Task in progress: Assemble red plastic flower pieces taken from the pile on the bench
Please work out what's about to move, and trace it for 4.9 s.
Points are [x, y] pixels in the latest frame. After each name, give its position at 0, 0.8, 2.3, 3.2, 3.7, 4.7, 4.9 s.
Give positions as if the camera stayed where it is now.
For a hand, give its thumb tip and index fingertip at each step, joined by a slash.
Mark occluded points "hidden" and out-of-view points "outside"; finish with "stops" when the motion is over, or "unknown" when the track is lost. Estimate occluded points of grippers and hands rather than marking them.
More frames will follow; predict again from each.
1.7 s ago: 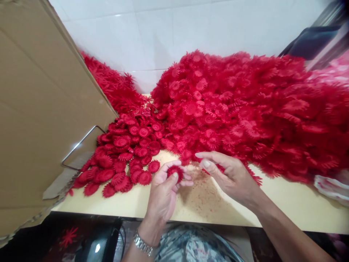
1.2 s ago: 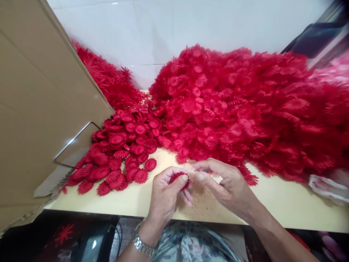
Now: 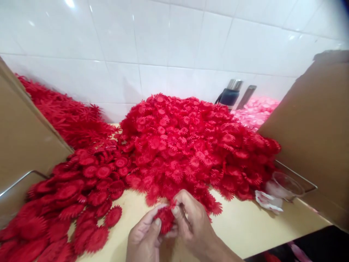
stack of red plastic flower pieces: [165, 219] [158, 218] [157, 223] [156, 217] [156, 211] [153, 217] [160, 219]
left hand: [164, 218]/[163, 206] [162, 216]/[163, 205] [160, 218]/[161, 213] [157, 217]/[153, 203] [153, 213]/[153, 202] [152, 214]/[154, 207] [157, 217]/[159, 204]
right hand: [176, 206]/[176, 215] [162, 211]/[162, 216] [190, 163]/[181, 161] [169, 199]/[165, 207] [164, 197]/[163, 187] [207, 149]/[197, 143] [161, 217]/[159, 214]

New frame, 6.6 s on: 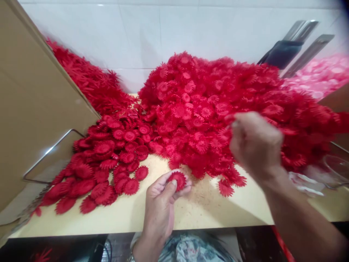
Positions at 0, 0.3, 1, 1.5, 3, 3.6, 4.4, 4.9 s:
stack of red plastic flower pieces: [177, 181] [179, 179] [177, 182] [184, 179] [182, 179] [178, 178] [171, 175] [183, 180]
left hand: [180, 178]/[180, 174] [179, 179]/[181, 171] [180, 177]/[180, 173] [184, 178]/[184, 171] [184, 176]/[185, 172] [179, 178]/[183, 171] [175, 176]/[172, 170] [181, 177]/[185, 174]
right hand: [232, 126]/[222, 123] [220, 131]/[216, 123] [220, 141]/[206, 137] [184, 180]/[182, 179] unknown

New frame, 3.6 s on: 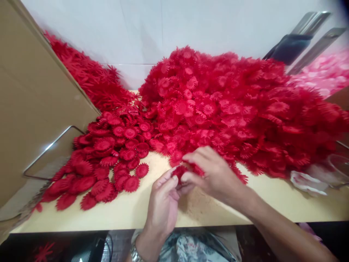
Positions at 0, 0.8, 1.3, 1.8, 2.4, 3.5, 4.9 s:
stack of red plastic flower pieces: [180, 175] [172, 173] [185, 178] [179, 175] [169, 172] [165, 174] hidden
left hand: [181, 176]/[184, 169] [176, 174]/[174, 168] [182, 175]/[187, 172] [178, 171]/[180, 169] [170, 171]/[171, 172] [174, 169]/[168, 171] unknown
right hand: [190, 166]/[188, 159] [221, 129]/[210, 120] [179, 178]/[178, 178] [189, 166]/[176, 163] [194, 164]/[177, 161] [241, 100]/[223, 90] [228, 93]/[221, 85]

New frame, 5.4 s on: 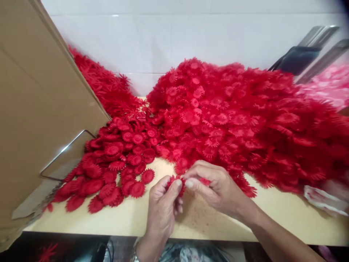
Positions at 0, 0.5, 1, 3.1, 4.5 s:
stack of red plastic flower pieces: [176, 186] [177, 186] [175, 189] [203, 184] [176, 188]
left hand: [181, 178]/[177, 189] [178, 181]/[180, 190] [177, 182]/[178, 182] [193, 172]/[208, 172] [171, 177]/[182, 180]
right hand: [187, 180]/[185, 183] [180, 192]/[181, 190] [184, 183]/[180, 186] [285, 212]/[269, 196] [188, 170]/[177, 159]

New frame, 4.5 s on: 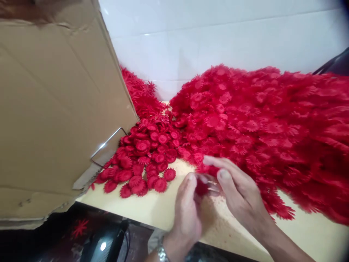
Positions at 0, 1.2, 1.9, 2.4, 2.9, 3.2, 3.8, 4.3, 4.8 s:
stack of red plastic flower pieces: [201, 186] hidden hidden hidden [190, 188] [199, 182] [197, 191] [206, 198] [203, 192]
left hand: [195, 176]/[207, 180] [174, 161]/[183, 146] [170, 155]/[184, 142] [181, 158]/[192, 153] [182, 162]/[195, 159] [189, 169]/[197, 168] [203, 185]/[204, 194] [206, 193]/[209, 196] [205, 188]/[205, 193]
right hand: [215, 171]/[202, 160] [191, 161]/[191, 141] [177, 168]/[183, 142] [188, 143]/[188, 125] [192, 197]/[189, 189] [211, 194]/[200, 191] [218, 198]/[207, 193] [209, 193]/[210, 197] [211, 180]/[209, 189]

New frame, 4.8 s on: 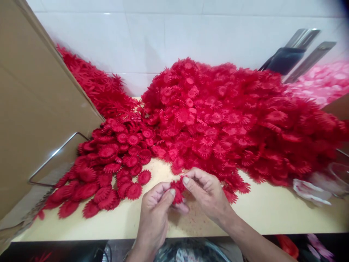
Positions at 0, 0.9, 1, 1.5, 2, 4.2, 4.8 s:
stack of red plastic flower pieces: [177, 191] [157, 187] [162, 183] [170, 179] [172, 185] hidden [180, 177]
single red plastic flower piece: hidden [195, 166] [196, 165] [186, 173] [192, 181] hidden hidden
left hand: [178, 187]/[178, 192] [164, 181]/[160, 182] [167, 180]/[164, 179] [181, 174]/[179, 177] [183, 180]/[183, 184] unknown
right hand: [183, 178]/[183, 187] [198, 161]/[196, 166] [194, 163]/[193, 166] [188, 178]/[185, 178] [192, 179]/[197, 188] [214, 84]/[207, 81] [178, 181]/[178, 177]

